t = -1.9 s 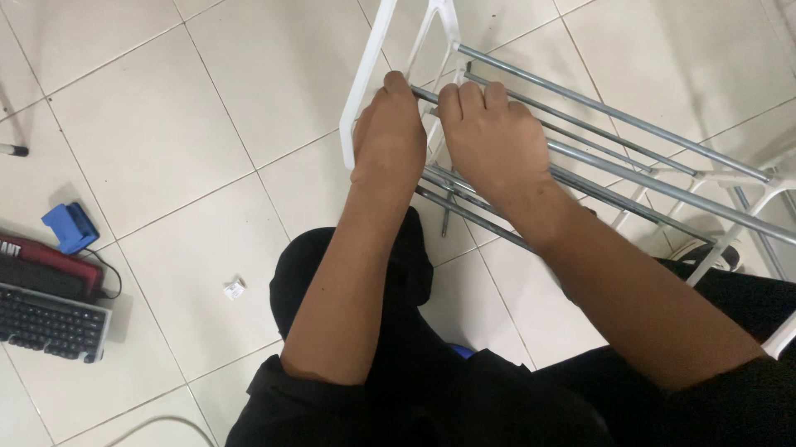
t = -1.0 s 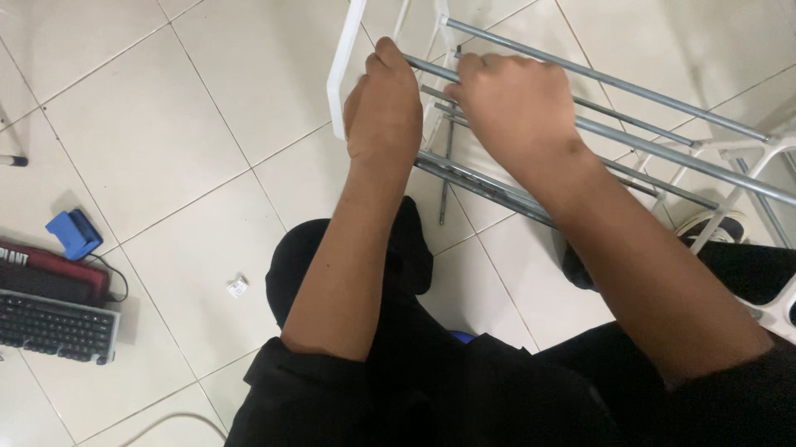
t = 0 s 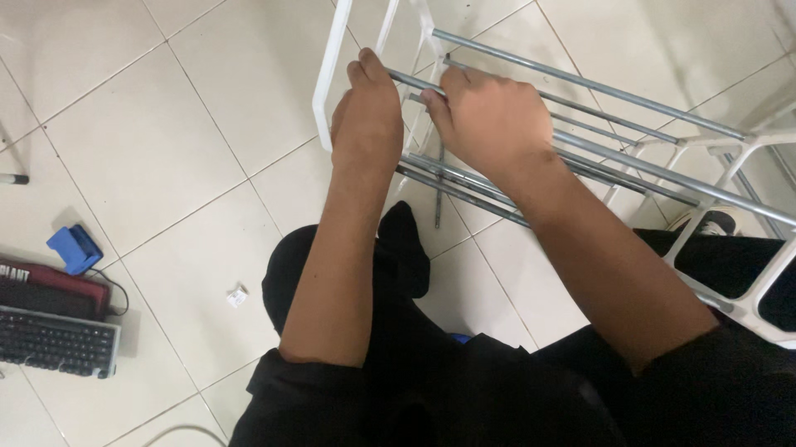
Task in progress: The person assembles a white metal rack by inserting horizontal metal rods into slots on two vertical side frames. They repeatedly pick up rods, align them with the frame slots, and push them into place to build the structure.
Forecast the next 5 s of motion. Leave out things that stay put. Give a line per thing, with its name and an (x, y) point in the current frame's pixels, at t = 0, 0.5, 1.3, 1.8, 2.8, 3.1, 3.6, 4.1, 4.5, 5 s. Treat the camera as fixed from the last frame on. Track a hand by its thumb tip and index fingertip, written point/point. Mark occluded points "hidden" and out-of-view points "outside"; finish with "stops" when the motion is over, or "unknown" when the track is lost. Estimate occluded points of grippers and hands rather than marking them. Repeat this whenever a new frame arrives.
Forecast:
white rack with metal rods: (575, 161) (572, 153) (568, 148) (565, 137) (526, 121) (517, 123) (512, 125) (503, 146) (495, 142) (478, 154)
metal rod: (597, 150) (586, 125) (555, 114) (532, 126) (544, 82) (534, 77) (509, 92) (505, 105) (496, 86) (482, 100)
left hand: (378, 109)/(357, 49) (381, 106)/(361, 68) (379, 102)/(369, 73) (383, 103)/(367, 60) (365, 105)/(354, 85) (356, 90)/(346, 83) (357, 115)/(334, 85) (523, 121)/(514, 103) (525, 85)/(489, 89) (542, 96)/(467, 122)
right hand: (427, 95)/(454, 97) (427, 82)/(451, 89) (437, 93)/(476, 80) (445, 88)/(455, 116) (592, 100)/(634, 68) (610, 87)/(631, 91) (603, 99)/(610, 113) (574, 116)/(589, 104) (668, 121)/(719, 56) (669, 99)/(717, 41)

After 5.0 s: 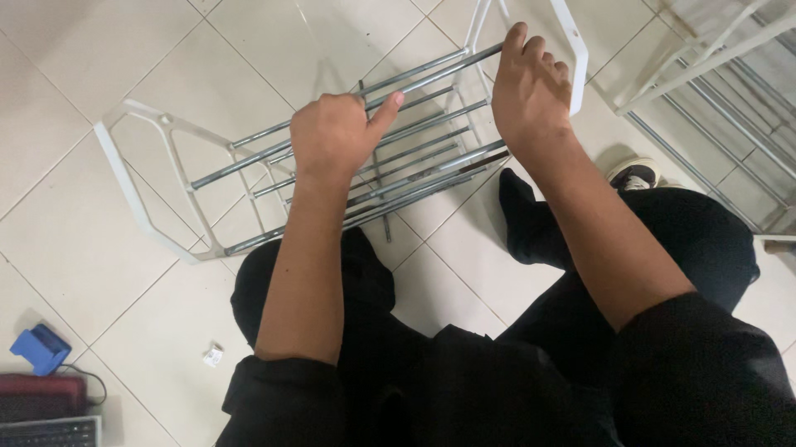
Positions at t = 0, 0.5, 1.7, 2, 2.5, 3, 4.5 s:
right hand: (517, 77)/(532, 23) (513, 80)/(529, 24) (504, 85)/(524, 23) (506, 84)/(526, 31) (511, 81)/(531, 27) (502, 61)/(530, 21) (490, 34)/(505, 36)

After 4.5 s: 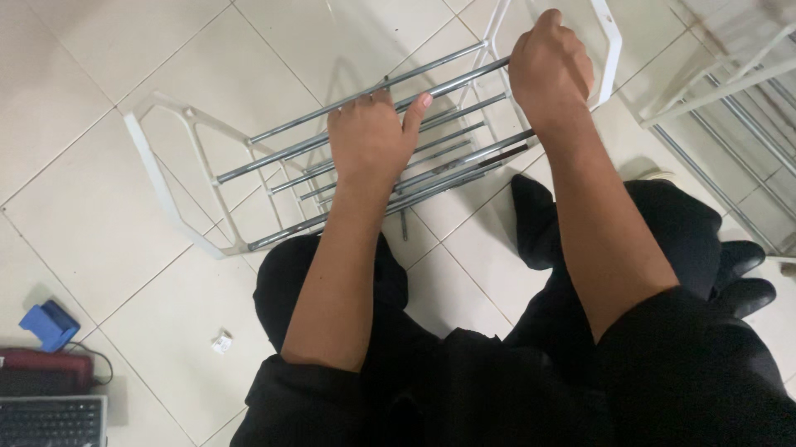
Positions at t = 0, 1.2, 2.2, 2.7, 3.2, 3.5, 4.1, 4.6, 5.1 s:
white rack with metal rods: (404, 155) (405, 138) (410, 133) (408, 122) (412, 121) (417, 117) (418, 111) (417, 117) (413, 122)
metal rod: (383, 112) (403, 101) (413, 93) (411, 84) (422, 78) (434, 76) (431, 76) (423, 78) (410, 78)
left hand: (429, 95)/(385, 122) (326, 125)/(225, 152) (345, 128)/(229, 143) (349, 112)/(223, 125) (350, 109)/(239, 120) (362, 108)/(244, 115) (360, 107)/(245, 115) (355, 105)/(239, 113) (339, 115)/(202, 105)
right hand: (532, 35)/(546, 39) (489, 60)/(546, 41) (499, 49)/(546, 49) (492, 70)/(557, 23) (521, 31)/(603, 26) (545, 13)/(603, 31) (566, 24)/(583, 46) (545, 19)/(599, 19) (496, 55)/(598, 7)

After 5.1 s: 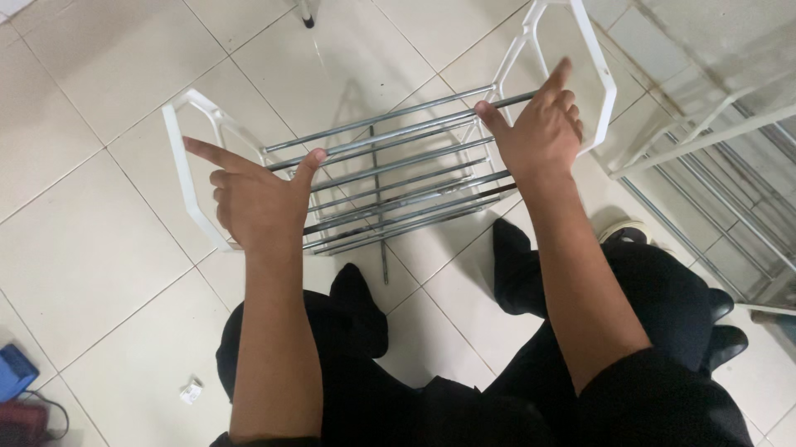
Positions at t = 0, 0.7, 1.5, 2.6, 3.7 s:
white rack with metal rods: (396, 171) (396, 168) (410, 165) (373, 182) (373, 182)
metal rod: (392, 133) (395, 129) (398, 107) (404, 184) (404, 184)
metal rod: (378, 204) (378, 204) (378, 204) (378, 204) (385, 270)
left hand: (323, 164)/(187, 153) (306, 154)/(239, 184) (383, 184)/(369, 159) (346, 277)/(346, 254) (347, 287)/(348, 258)
right hand: (474, 112)/(567, 73) (482, 108)/(556, 105) (483, 89)/(559, 61) (379, 268)/(375, 253) (457, 304)/(454, 295)

